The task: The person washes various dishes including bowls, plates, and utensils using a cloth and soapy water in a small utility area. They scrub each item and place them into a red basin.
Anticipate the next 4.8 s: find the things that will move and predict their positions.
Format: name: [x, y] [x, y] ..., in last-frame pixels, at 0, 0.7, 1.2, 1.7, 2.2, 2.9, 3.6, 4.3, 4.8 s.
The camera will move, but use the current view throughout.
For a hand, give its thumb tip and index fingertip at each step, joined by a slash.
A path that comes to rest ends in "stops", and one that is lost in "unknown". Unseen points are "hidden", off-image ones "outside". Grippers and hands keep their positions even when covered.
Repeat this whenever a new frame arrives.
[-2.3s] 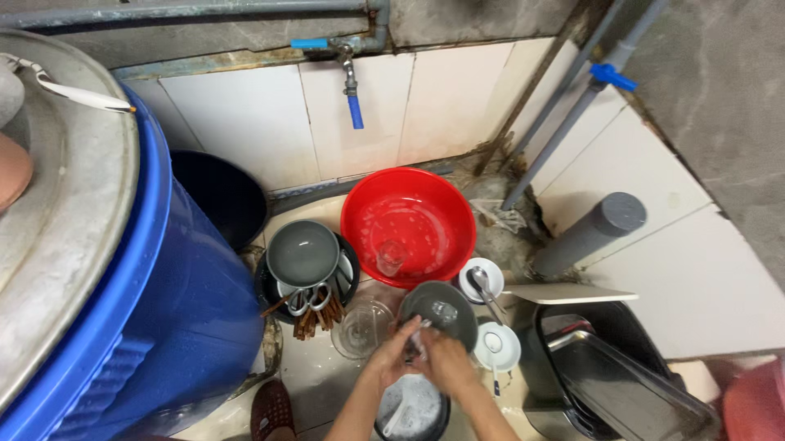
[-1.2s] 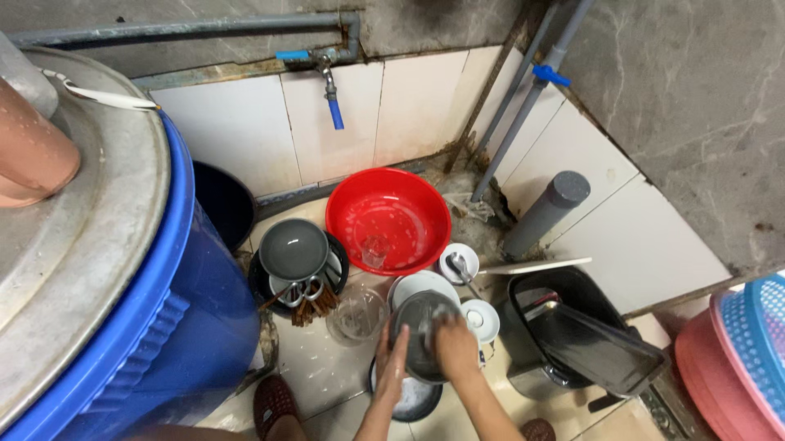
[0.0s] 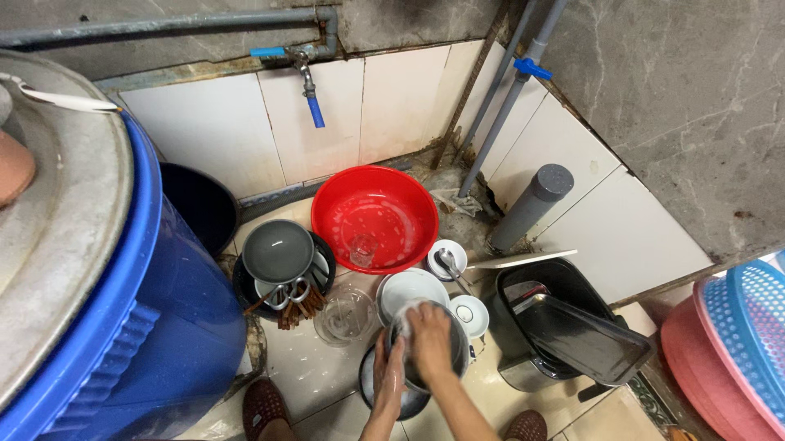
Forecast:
dark gray bowl: [427, 347] [407, 342] [406, 353] [411, 332] [407, 328] [386, 322] [394, 328] [409, 231] [399, 240]
soapy mesh dishcloth: [411, 318] [396, 375] [451, 338] [401, 358] [410, 346] [405, 345] [420, 311] [456, 312] [402, 336]
left hand: [398, 338]/[384, 332] [387, 334]/[371, 333] [359, 343]/[385, 339] [411, 367]/[417, 353] [405, 371]/[407, 344] [372, 321]/[387, 319] [374, 321]/[385, 319] [416, 261]/[415, 264] [409, 272]/[410, 258]
right hand: [412, 336]/[411, 315] [391, 386]/[391, 366] [439, 322]/[429, 320] [394, 361]/[401, 345] [401, 352]/[394, 342] [397, 350]/[395, 331] [423, 319]/[418, 305] [470, 296]/[456, 288] [400, 345]/[402, 326]

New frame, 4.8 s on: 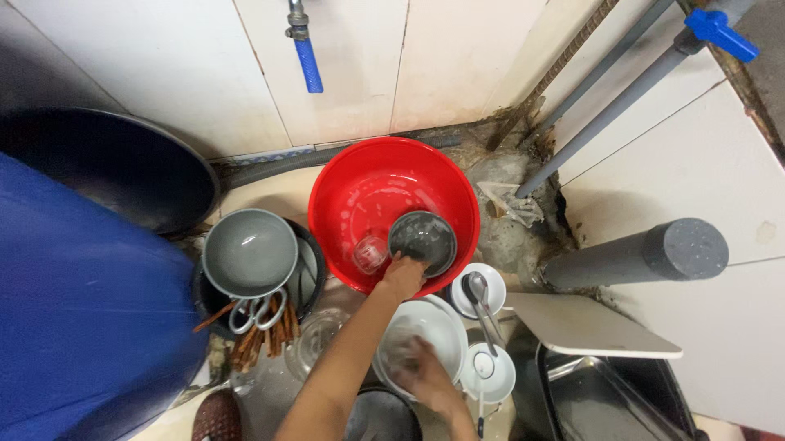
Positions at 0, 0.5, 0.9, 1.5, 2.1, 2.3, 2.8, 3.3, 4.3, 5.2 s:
white bowl: [421, 339] [421, 347] [411, 375] [402, 408] outside [339, 424] [313, 414] [335, 418] outside [367, 432]
soapy mesh dishcloth: [402, 355] [398, 346] [397, 369] [374, 373] [401, 350] [394, 383] [404, 421] outside [369, 354] [382, 367]
left hand: [428, 277]/[434, 258] [399, 309]/[386, 285] [375, 336]/[371, 319] [363, 363]/[361, 347] [369, 377]/[356, 342] [335, 367]/[321, 334] [305, 367]/[292, 337] [338, 367]/[322, 336] [347, 378]/[348, 351] [355, 364]/[347, 338]
right hand: [397, 367]/[405, 341] [395, 367]/[406, 336] [385, 393]/[387, 378] [380, 384]/[385, 356] [399, 364]/[397, 346] [402, 397]/[405, 375] [380, 420]/[384, 406] outside [354, 377]/[360, 356] [376, 374]/[384, 348]

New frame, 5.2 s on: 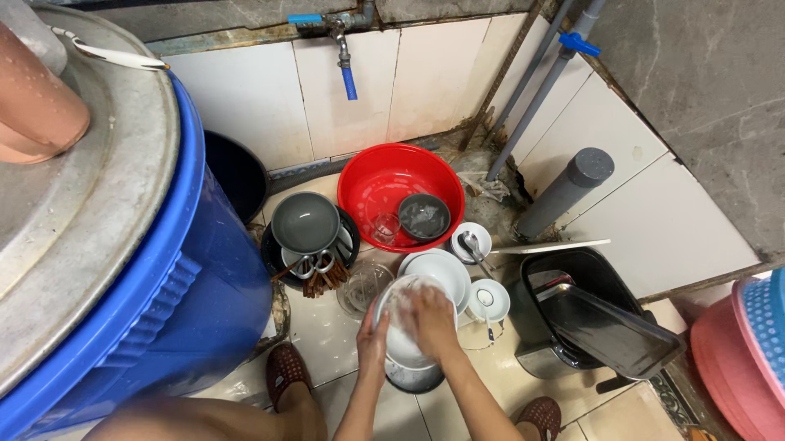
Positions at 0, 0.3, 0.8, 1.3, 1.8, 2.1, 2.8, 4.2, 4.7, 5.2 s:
white bowl: [413, 321] [424, 326] [443, 326] [426, 320] [422, 322] [425, 306] [414, 316] [428, 330] [434, 332] [424, 327]
soapy mesh dishcloth: [410, 306] [398, 330] [421, 301] [400, 332] [419, 300] [420, 303] [422, 312] [417, 297] [430, 304] [430, 306]
left hand: [388, 309]/[377, 295] [386, 313]/[381, 312] [405, 311]/[395, 299] [397, 303]/[389, 292] [407, 306]/[398, 286] [427, 327]/[418, 286] [399, 313]/[388, 288] [402, 314]/[395, 298] [410, 322]/[399, 305] [401, 312]/[390, 296]
right hand: [406, 313]/[409, 291] [399, 342]/[397, 324] [423, 302]/[430, 294] [397, 333]/[397, 301] [405, 314]/[406, 291] [427, 315]/[425, 301] [427, 308]/[426, 287] [418, 313]/[420, 298] [425, 318]/[427, 301] [422, 320]/[424, 304]

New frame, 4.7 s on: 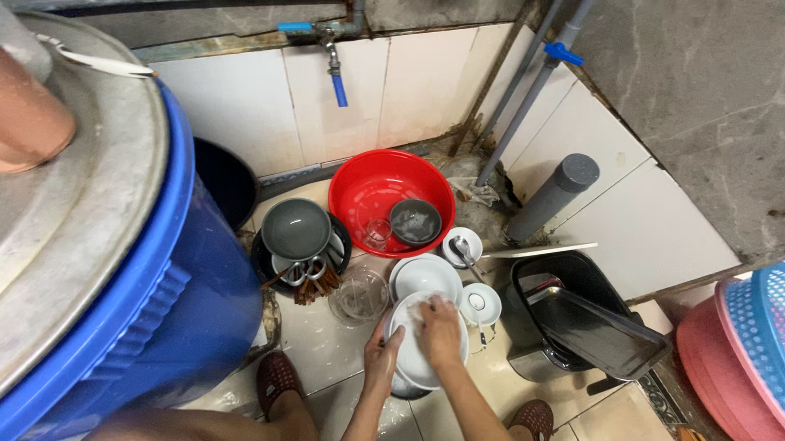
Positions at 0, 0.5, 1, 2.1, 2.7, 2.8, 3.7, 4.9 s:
white bowl: [426, 339] [417, 334] [416, 334] [429, 340] [427, 328] [420, 312] [395, 313] [408, 302]
soapy mesh dishcloth: [422, 311] [421, 313] [416, 331] [460, 290] [436, 293] [419, 321] [411, 321] [438, 305]
left hand: [402, 330]/[390, 312] [393, 319]/[382, 303] [387, 316]/[381, 303] [419, 360]/[423, 343] [429, 354]/[429, 332] [420, 348]/[415, 325] [395, 324]/[399, 317] [420, 335]/[418, 335]
right hand: [417, 325]/[418, 308] [414, 327]/[415, 311] [408, 333]/[416, 317] [449, 294]/[445, 289] [428, 297]/[424, 284] [410, 331]/[408, 308] [400, 323]/[402, 296] [438, 306]/[427, 304]

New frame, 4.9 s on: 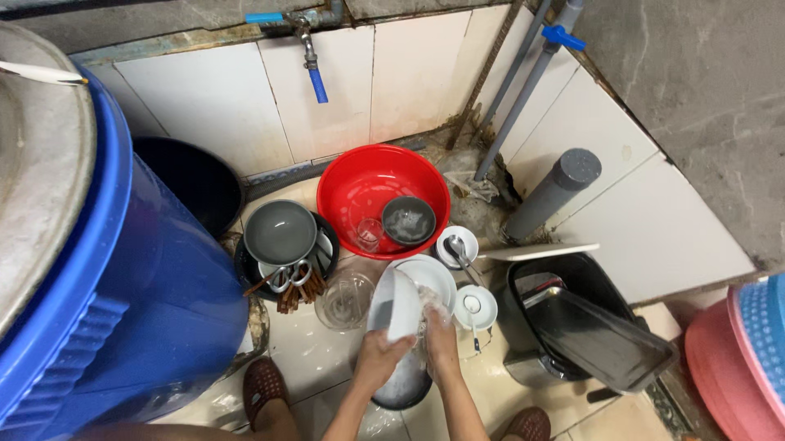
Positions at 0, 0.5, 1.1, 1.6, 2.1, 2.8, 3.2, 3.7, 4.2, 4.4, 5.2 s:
white bowl: [396, 306] [410, 217] [409, 217] [407, 201] [354, 188] stops
white bowl: [427, 281] [427, 281] [427, 281] [427, 281] [427, 281] [427, 281] [420, 282] [417, 305] [386, 339] [393, 340] [398, 347]
soapy mesh dishcloth: [432, 306] [433, 306] [452, 321] [454, 331] [437, 327] [423, 320] [403, 311] [402, 335] [408, 325] [377, 340] [424, 324]
left hand: [412, 338]/[411, 337] [412, 257]/[411, 257] [411, 253]/[410, 255] [409, 238]/[410, 239] [364, 224]/[365, 225] [386, 227]/[382, 217] [394, 265]/[393, 257] [389, 301]/[400, 305] [371, 323]/[362, 309] [367, 327]/[364, 318] [379, 333]/[367, 318]
right hand: [431, 308]/[421, 304] [456, 290]/[441, 286] [475, 308]/[459, 304] [474, 314]/[453, 309] [460, 315]/[446, 308] [425, 304]/[426, 301] [398, 336]/[401, 313] [403, 360]/[404, 333] [397, 341]/[407, 320] [370, 355]/[373, 333] [422, 343]/[421, 319]

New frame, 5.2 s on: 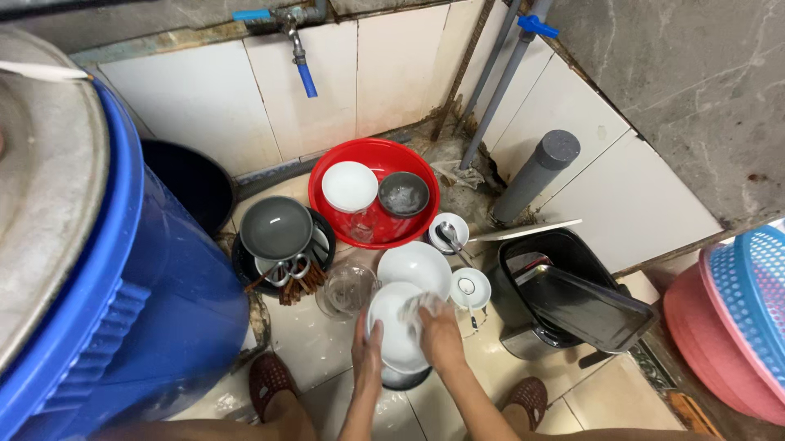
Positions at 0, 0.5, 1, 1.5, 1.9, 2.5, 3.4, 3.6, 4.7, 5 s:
white bowl: [404, 327] [406, 327] [407, 329] [404, 326] [413, 325] [417, 328] [414, 343] [423, 332] [409, 326] [382, 309]
soapy mesh dishcloth: [422, 310] [416, 308] [421, 314] [377, 350] [382, 338] [393, 324] [442, 297] [454, 290] [452, 298] [403, 335]
left hand: [380, 321]/[366, 309] [387, 321]/[370, 306] [388, 322]/[374, 304] [347, 316]/[375, 318] [368, 312]/[370, 309] [388, 318]/[377, 306] [372, 333]/[392, 325] [409, 349]/[415, 336] [374, 325]/[390, 310] [368, 310]/[377, 308]
right hand: [422, 328]/[419, 305] [408, 327]/[409, 311] [413, 335]/[417, 312] [381, 366]/[372, 337] [389, 359]/[385, 332] [397, 342]/[399, 315] [446, 308]/[433, 309] [444, 287]/[437, 283] [447, 295]/[438, 284] [384, 344]/[392, 324]

